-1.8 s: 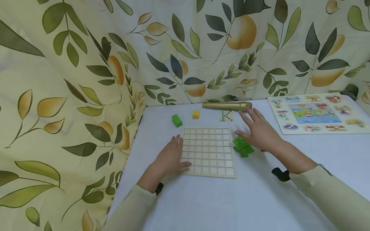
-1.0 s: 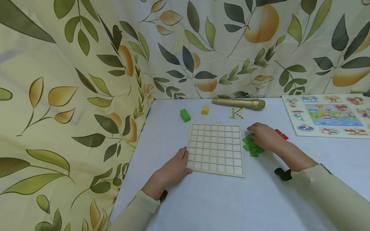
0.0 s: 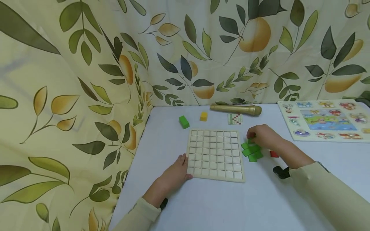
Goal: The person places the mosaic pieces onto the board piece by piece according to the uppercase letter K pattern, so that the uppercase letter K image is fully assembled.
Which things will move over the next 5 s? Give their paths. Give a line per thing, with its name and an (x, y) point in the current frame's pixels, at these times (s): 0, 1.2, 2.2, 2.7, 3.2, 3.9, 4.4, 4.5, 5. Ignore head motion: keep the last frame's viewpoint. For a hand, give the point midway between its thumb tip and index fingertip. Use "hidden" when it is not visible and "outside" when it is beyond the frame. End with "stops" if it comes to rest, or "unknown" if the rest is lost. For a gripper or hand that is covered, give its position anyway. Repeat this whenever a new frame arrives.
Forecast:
green square mosaic tile: (251, 141) (204, 136) (201, 135) stops
right hand: (254, 139) (210, 133) (206, 134) (206, 132) (221, 133) (244, 138) (249, 145) stops

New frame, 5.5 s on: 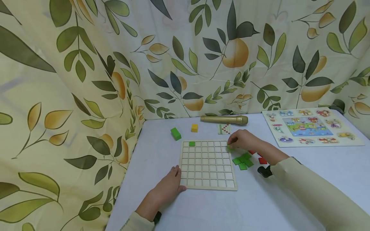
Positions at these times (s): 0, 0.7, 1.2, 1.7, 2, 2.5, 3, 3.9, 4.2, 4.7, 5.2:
green square mosaic tile: (230, 148) (204, 147) (193, 148) stops
right hand: (235, 146) (210, 143) (199, 145) (197, 146) (196, 148) (197, 148) (196, 147) (214, 147) (223, 149) (236, 155) (240, 160)

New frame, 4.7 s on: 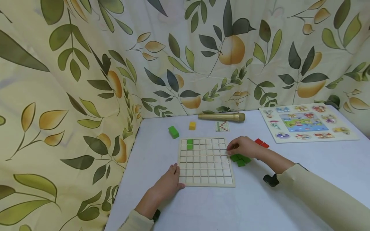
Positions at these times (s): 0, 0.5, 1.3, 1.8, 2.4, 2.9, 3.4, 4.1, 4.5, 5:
green square mosaic tile: (234, 158) (233, 157) (233, 156) (221, 151) (205, 147) (196, 148) (190, 153) stops
right hand: (233, 152) (237, 157) (238, 153) (227, 147) (210, 145) (201, 147) (195, 150) stops

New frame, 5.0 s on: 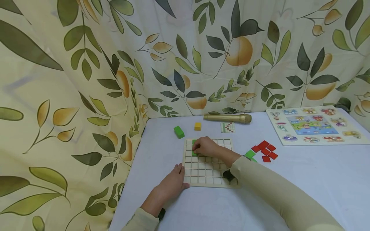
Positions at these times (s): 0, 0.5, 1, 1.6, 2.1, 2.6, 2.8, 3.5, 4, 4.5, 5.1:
green square mosaic tile: (251, 154) (251, 154) (251, 154) (251, 154) (251, 154) (251, 153) (251, 153) (241, 146) (226, 145) (209, 150) (195, 158)
right hand: (200, 152) (209, 148) (226, 144) (245, 148) (254, 152) (256, 153) (256, 153) (245, 144) (230, 143) (214, 148) (201, 155)

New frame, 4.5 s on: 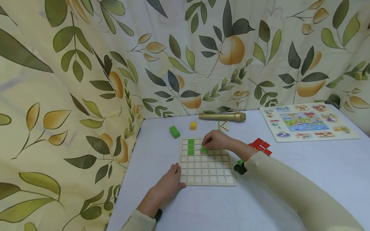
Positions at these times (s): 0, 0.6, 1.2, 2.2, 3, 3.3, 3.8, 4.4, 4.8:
green square mosaic tile: (205, 150) (191, 157) stops
green square mosaic tile: (242, 155) (242, 155) (242, 155) (242, 155) (242, 155) (242, 155) (242, 155) (241, 155) (234, 152)
right hand: (210, 147) (196, 154) (196, 157) (197, 153) (233, 149) (240, 150) (244, 155) (245, 155) (238, 150)

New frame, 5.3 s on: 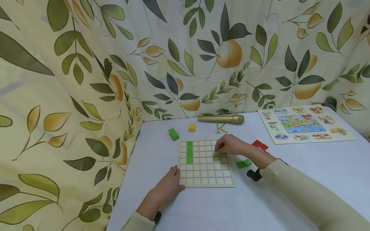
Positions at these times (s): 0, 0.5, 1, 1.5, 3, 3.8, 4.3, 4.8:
green square mosaic tile: (217, 157) (203, 160) (193, 165) (189, 167) stops
right hand: (222, 153) (208, 157) (198, 161) (194, 164) (208, 156) (233, 155) (243, 157) (249, 162)

